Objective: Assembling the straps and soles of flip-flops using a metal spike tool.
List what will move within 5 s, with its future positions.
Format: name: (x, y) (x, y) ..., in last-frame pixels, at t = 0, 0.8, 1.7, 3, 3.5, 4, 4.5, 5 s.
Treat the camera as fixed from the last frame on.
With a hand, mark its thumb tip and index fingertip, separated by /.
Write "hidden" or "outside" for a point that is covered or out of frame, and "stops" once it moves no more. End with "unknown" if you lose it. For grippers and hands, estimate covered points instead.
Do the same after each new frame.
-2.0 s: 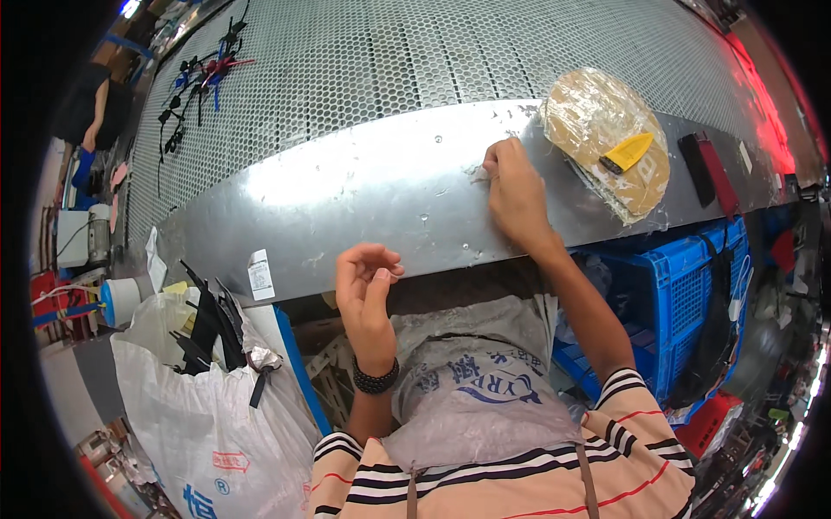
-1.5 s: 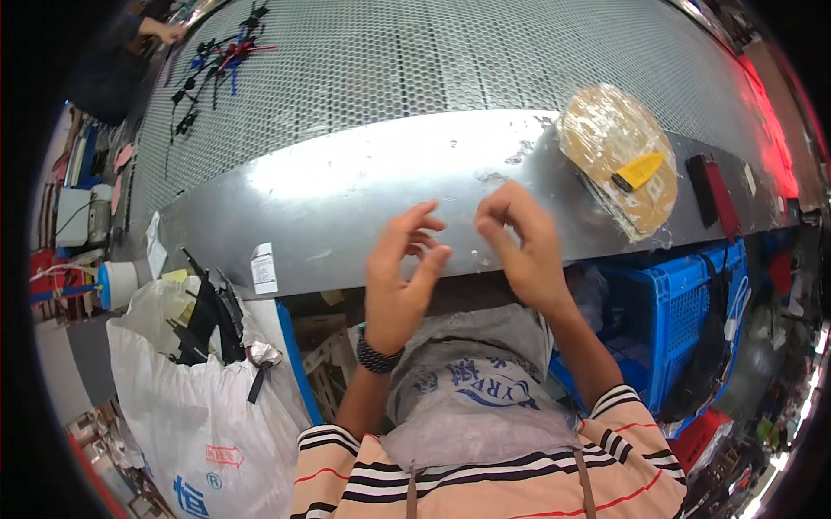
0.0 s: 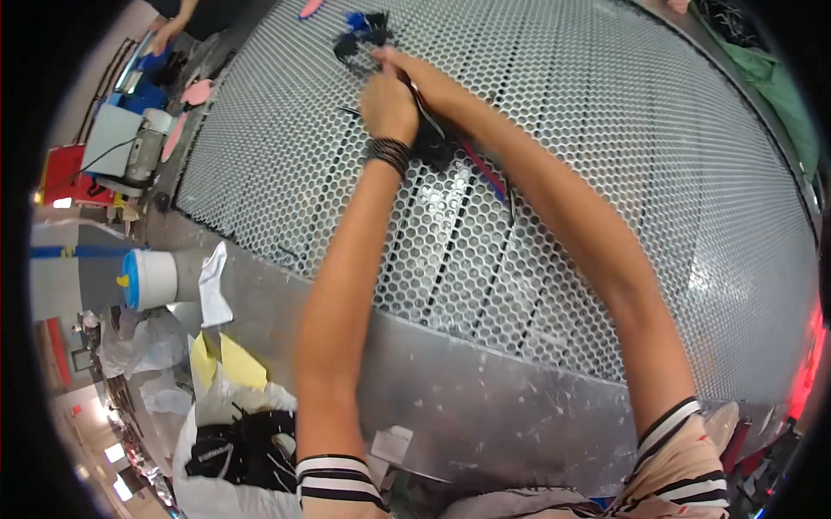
blue bow strap: (478, 166) (443, 358) (427, 453) outside outside outside outside outside
blue bow strap: (358, 23) (253, 321) stops
bunch of black and red bow straps: (415, 117) (365, 397) (423, 440) outside stops
left hand: (383, 63)/(378, 70) (331, 453)/(291, 450) (407, 441)/(399, 424) outside outside outside outside (592, 511)/(584, 509)
right hand: (383, 52)/(369, 60) (324, 378)/(315, 359) (578, 379)/(558, 357) outside outside outside outside (593, 511)/(600, 514)

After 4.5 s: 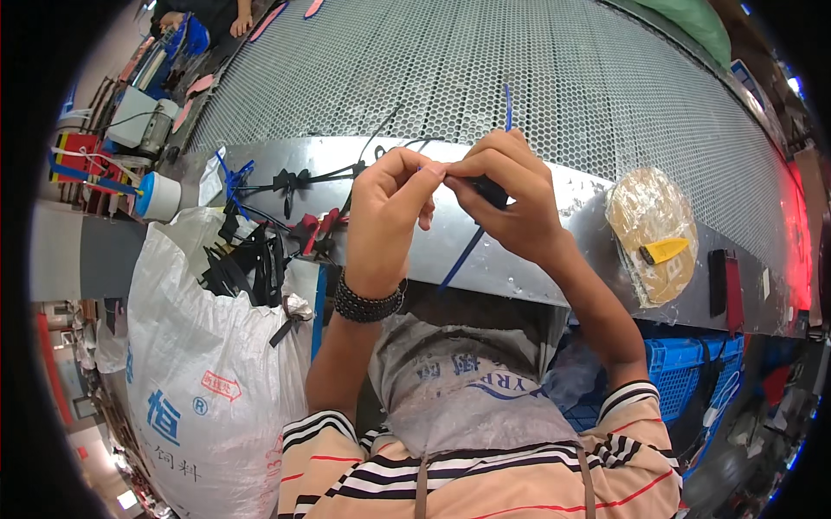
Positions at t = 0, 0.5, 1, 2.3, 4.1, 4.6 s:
blue bow strap: (488, 195) (489, 193) (511, 195) (489, 89) (576, 192) (579, 223)
blue and pink flip-flop sole: (316, 6) (316, 6) (316, 6) outside (529, 140) (539, 168)
left hand: (432, 164)/(439, 178) (445, 162)/(444, 175) (462, 183)/(450, 182) (342, 12)/(319, 9) (474, 208)/(576, 96) (502, 237)/(568, 122)
right hand: (450, 184)/(455, 173) (457, 176)/(460, 169) (467, 190)/(466, 182) (474, 85)/(482, 89) (549, 170)/(556, 165) (551, 194)/(569, 203)

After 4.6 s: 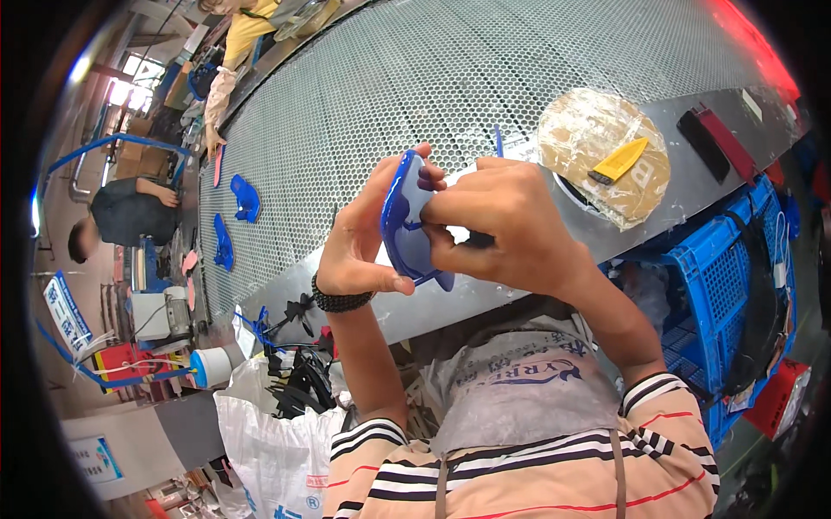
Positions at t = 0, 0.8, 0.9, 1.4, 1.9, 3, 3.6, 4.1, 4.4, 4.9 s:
blue bow strap: (475, 239) (514, 233) (510, 252) (507, 255) (500, 232) (335, 168) (353, 114) outside (359, 20) (359, 20)
blue bow strap: (258, 327) (258, 327) (258, 327) (258, 327) (258, 327) (258, 327) (258, 327) (258, 327) (266, 321) (179, 306)
blue and pink flip-flop sole: (410, 223) (421, 214) (425, 218) (426, 226) (418, 217) (318, 161) (350, 155) outside (365, 20) (365, 20)
left hand: (410, 300)/(421, 153) (441, 299)/(418, 154) (449, 294)/(412, 152) (451, 300)/(402, 154) (443, 283)/(395, 155) (402, 179)/(323, 121) (416, 116)/(349, 82) (249, 276)/(246, 279) (272, 330)/(268, 342) (190, 299)/(192, 293)
right hand: (435, 234)/(454, 230) (440, 245)/(457, 233) (447, 237)/(456, 227) (455, 241)/(458, 229) (461, 222)/(458, 207) (403, 138)/(402, 123) (404, 83)/(421, 83) outside (393, 59)/(395, 66) (278, 191)/(273, 190)

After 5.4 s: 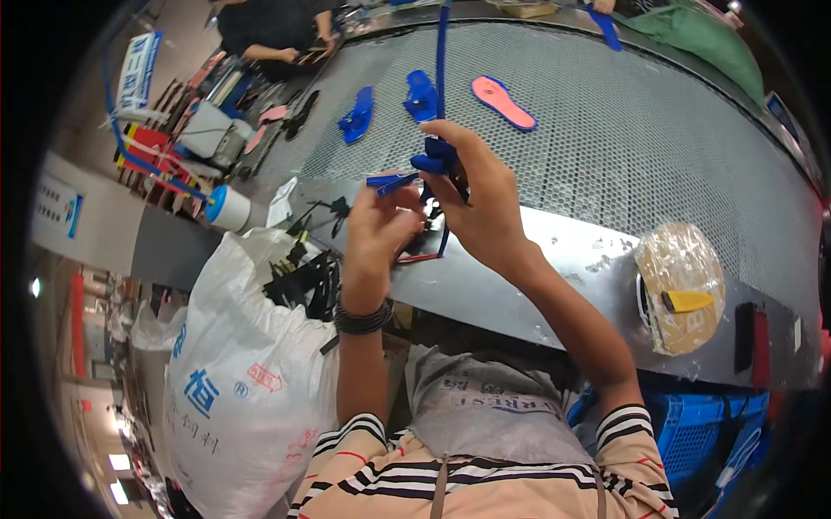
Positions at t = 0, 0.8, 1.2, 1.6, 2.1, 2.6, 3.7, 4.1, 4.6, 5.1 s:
blue bow strap: (435, 158) (480, 221) (503, 218) (514, 320) (501, 394) (504, 308) (535, 300) (533, 303) (518, 262) (528, 272)
left hand: (405, 207)/(409, 182) (467, 236)/(462, 225) (485, 210)/(487, 211) (488, 265)/(503, 276) (488, 386)/(503, 378) (488, 320)/(496, 306) (500, 318)/(502, 312) (500, 314)/(502, 312) (482, 287)/(481, 280) (475, 281)/(469, 260)
right hand: (431, 175)/(429, 127) (558, 208)/(553, 206) (557, 216)/(554, 207) (526, 252)/(513, 259) (501, 359)/(500, 356) (505, 317)/(507, 307) (512, 310)/(513, 292) (513, 301)/(521, 283) (501, 303)/(494, 284) (488, 296)/(500, 300)

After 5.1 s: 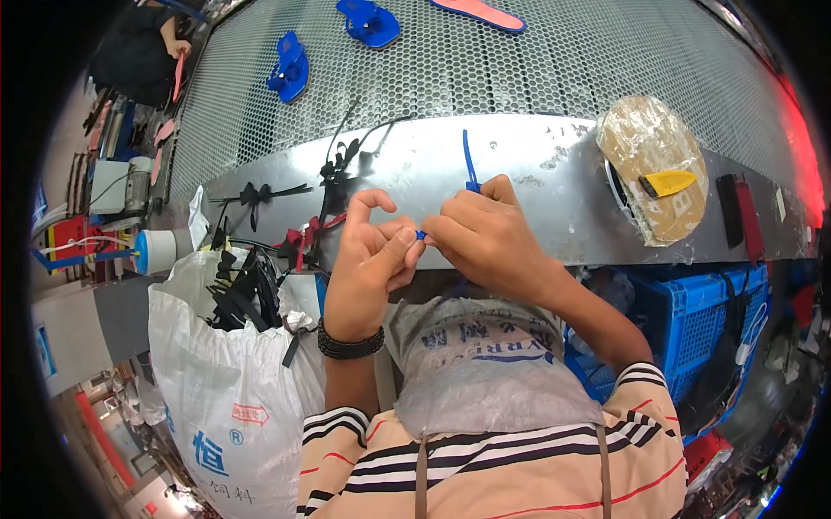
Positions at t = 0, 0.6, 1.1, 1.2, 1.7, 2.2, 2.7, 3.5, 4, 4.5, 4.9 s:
blue bow strap: (473, 192) (515, 212) (544, 196) (545, 190) (581, 155) (560, 154) (575, 157) (569, 187) (558, 182) (561, 225) (534, 227)
blue and pink flip-flop sole: (478, 12) (478, 12) (485, 13) (485, 19) outside (509, 170) (527, 181) (531, 200) (537, 206) (536, 198) (515, 205)
metal spike tool: hidden hidden (498, 177) (500, 193) (532, 137) (475, 185) hidden hidden (474, 201) (488, 199) (481, 187)
left hand: (410, 227)/(395, 203) (468, 188)/(454, 189) outside outside (493, 11)/outside (441, 289)/(498, 96) (459, 298)/(501, 102) (478, 293)/(510, 126) (487, 301)/(519, 137) (497, 297)/(480, 101) (494, 284)/(504, 148)
right hand: (434, 237)/(448, 239) (476, 199)/(476, 197) (501, 199)/(506, 193) (505, 204)/(513, 198) (540, 151)/(546, 146) (486, 212)/(509, 215) (494, 215)/(509, 206) (508, 214)/(517, 210) (494, 233)/(506, 219) (517, 212)/(512, 202) (504, 209)/(503, 204)

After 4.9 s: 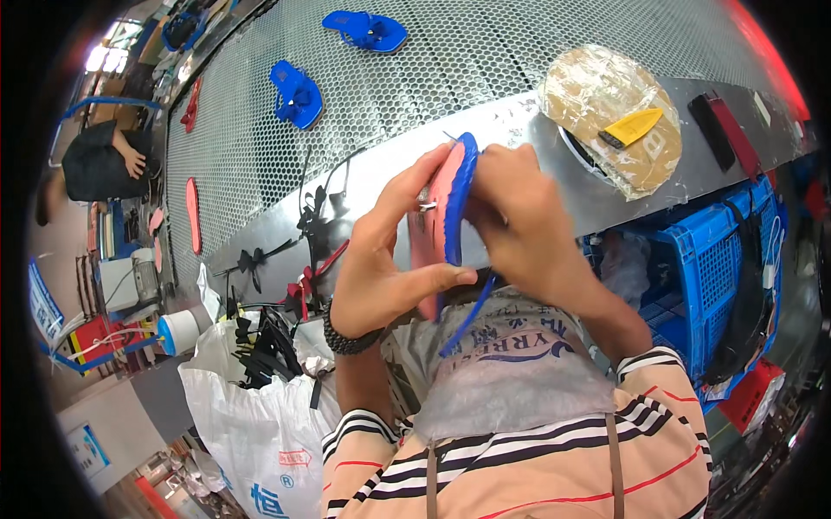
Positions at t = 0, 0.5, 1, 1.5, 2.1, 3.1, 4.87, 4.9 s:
blue bow strap: (491, 227) (502, 200) (499, 158) (488, 161) (488, 155) (514, 182) (473, 63) (469, 31)
blue and pink flip-flop sole: (444, 221) (440, 215) (449, 203) (454, 208) (481, 214) (496, 230) (457, 101) (450, 75)
metal spike tool: (427, 205) (431, 179) (433, 215) (441, 227) hidden hidden hidden hidden
left hand: (470, 292)/(441, 159) (446, 265)/(426, 135) (488, 267)/(433, 134) (489, 273)/(440, 137) (505, 291)/(466, 151) (519, 294)/(480, 156) (374, 203)/(396, 186) (357, 207)/(377, 187)
right hand: (457, 218)/(451, 215) (458, 195)/(455, 184) (474, 225)/(470, 209) (469, 223)/(471, 211) (496, 228)/(489, 210) (507, 237)/(512, 209) (484, 83)/(490, 75) (468, 58)/(477, 46)

